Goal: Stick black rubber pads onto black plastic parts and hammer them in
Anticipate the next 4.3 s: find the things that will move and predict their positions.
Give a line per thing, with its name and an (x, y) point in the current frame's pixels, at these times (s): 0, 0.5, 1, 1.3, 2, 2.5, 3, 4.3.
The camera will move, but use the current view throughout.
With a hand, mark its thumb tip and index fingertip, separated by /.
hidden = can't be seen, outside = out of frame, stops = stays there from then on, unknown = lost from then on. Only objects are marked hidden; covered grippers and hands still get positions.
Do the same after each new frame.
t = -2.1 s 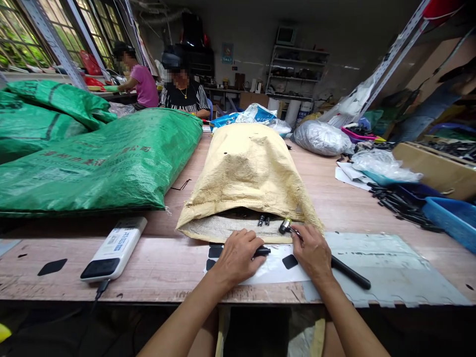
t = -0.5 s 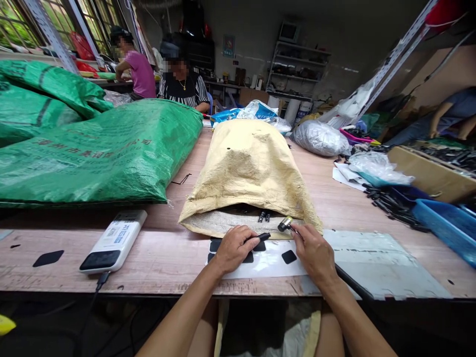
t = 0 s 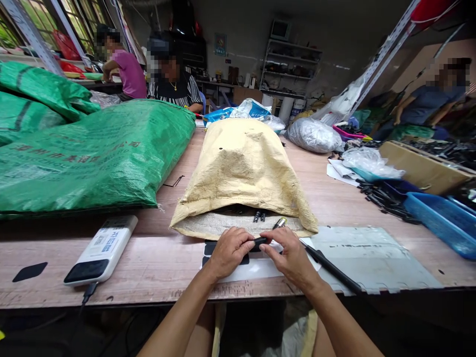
left hand: (255, 242)/(255, 245) (255, 249)/(257, 246) (252, 248)/(256, 248) (253, 249)/(257, 248) (255, 250)/(256, 247) (251, 250)/(255, 245) (256, 251)/(255, 247) outside/(268, 350)
right hand: (264, 245)/(261, 235) (263, 248)/(264, 247) (263, 252)/(262, 245) (261, 253)/(265, 251) (262, 253)/(266, 248) (260, 251)/(266, 254) (258, 252)/(265, 254) (289, 229)/(292, 232)

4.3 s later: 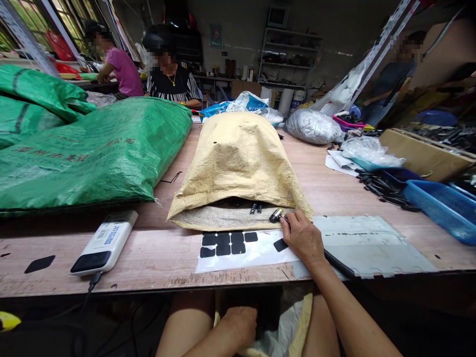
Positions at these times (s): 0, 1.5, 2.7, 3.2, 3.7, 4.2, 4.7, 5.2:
small hammer with black handle: (312, 243) (313, 245) (305, 245) stops
black plastic part: hidden (244, 238) (244, 235) (248, 236) (246, 238) (243, 240) (282, 334) hidden
left hand: (263, 339)/(265, 332) (245, 243)/(246, 238) (245, 236)/(246, 237) (245, 236)/(246, 239) (244, 239)/(246, 240) (244, 244)/(244, 239) (276, 337)/(280, 324) (261, 338)/(264, 329)
right hand: (284, 220)/(287, 222) (295, 228)/(295, 227) (285, 228)/(280, 222) (253, 242)/(256, 236) (250, 242)/(256, 246) (274, 223)/(280, 220) stops

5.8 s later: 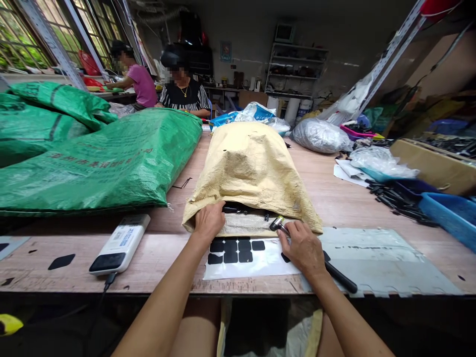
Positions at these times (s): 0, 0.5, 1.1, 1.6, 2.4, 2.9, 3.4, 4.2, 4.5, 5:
small hammer with black handle: (313, 254) (313, 254) (313, 255) (297, 261) (298, 263) (310, 247) (310, 247) (310, 247) (308, 246) (314, 247)
black plastic part: hidden hidden (247, 245) (248, 246) (248, 246) (248, 244) (251, 246) (248, 247) (247, 246) (284, 351)
left hand: (222, 213)/(224, 205) (232, 211)/(227, 216) (248, 250)/(250, 246) (246, 252)/(251, 239) (248, 250)/(250, 235) (249, 244)/(254, 242) (252, 252)/(255, 247) (252, 254)/(253, 247) (251, 250)/(253, 247) outside/(293, 353)
right hand: (282, 231)/(286, 232) (282, 231)/(286, 232) (288, 235)/(289, 232) (284, 248)/(276, 240) (278, 248)/(269, 234) (270, 243)/(269, 234) (256, 248)/(263, 251) (258, 252)/(262, 248) (283, 227)/(288, 226) (287, 224)/(291, 228)

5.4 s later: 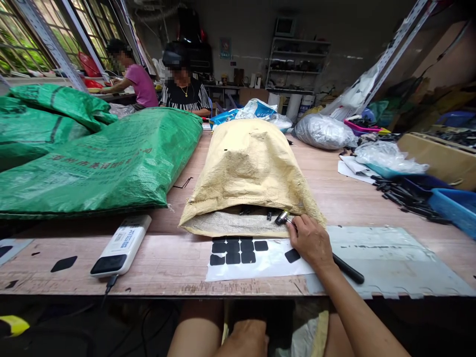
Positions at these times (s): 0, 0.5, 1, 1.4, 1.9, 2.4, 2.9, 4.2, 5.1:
small hammer with black handle: (320, 247) (321, 248) (320, 248) (320, 248) (321, 247) (321, 247) (328, 250) (323, 264) (327, 255)
left hand: (272, 351)/(273, 337) (232, 209)/(233, 209) (225, 193)/(223, 194) (240, 212)/(238, 204) (232, 215)/(237, 206) (259, 253)/(263, 244) (255, 254)/(256, 248) (256, 249)/(257, 246) (256, 248)/(258, 251)
right hand: (290, 223)/(295, 228) (291, 223)/(295, 228) (290, 223)/(295, 228) (291, 223)/(295, 228) (291, 223)/(295, 228) (291, 223)/(295, 227) (301, 226)/(300, 229) (293, 242)/(286, 231) (260, 253)/(267, 254)

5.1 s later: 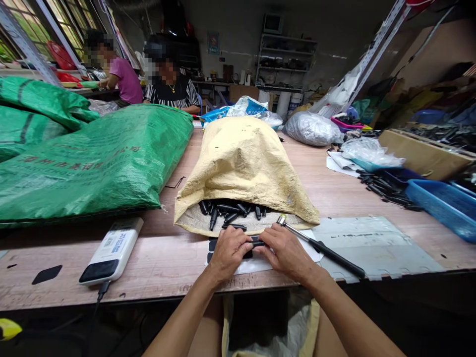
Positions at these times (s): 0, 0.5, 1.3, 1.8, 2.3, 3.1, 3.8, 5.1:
small hammer with black handle: (318, 246) (318, 246) (322, 249) (323, 248) (323, 247) (317, 254) (298, 269) (317, 244)
black plastic part: (255, 243) (255, 243) (293, 340) hidden hidden hidden hidden hidden
black plastic part: (235, 227) (235, 227) (235, 227) (235, 227) (237, 227) (252, 246) stops
left hand: (252, 244)/(254, 246) (251, 243)/(254, 246) (284, 346)/(286, 337) (277, 340)/(281, 323) (235, 229)/(237, 226) (252, 250)/(254, 245) (254, 249)/(254, 246) (250, 248)/(252, 246)
right hand: (257, 248)/(264, 249) (259, 249)/(264, 248) (284, 228)/(287, 227) (283, 228)/(287, 226) (283, 228)/(287, 226) (297, 238)/(291, 236) (279, 256)/(270, 247) (257, 248)/(266, 254)

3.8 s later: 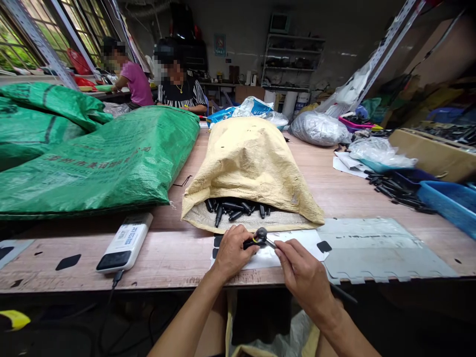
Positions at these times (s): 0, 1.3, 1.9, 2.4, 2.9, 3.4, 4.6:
small hammer with black handle: (301, 266) (321, 243) (321, 243) (321, 243) (322, 245) (322, 245) (316, 264)
black plastic part: (252, 242) (255, 242) (257, 240) (273, 265) hidden hidden hidden
left hand: (258, 246)/(258, 243) (254, 245)/(256, 243) (256, 239)/(258, 243) (272, 273)/(273, 270) unknown
right hand: (282, 253)/(274, 244) (261, 245)/(270, 251) (280, 235)/(284, 232) (292, 225)/(298, 228) (293, 225)/(297, 226) (293, 225)/(297, 227) (290, 241)/(281, 234)

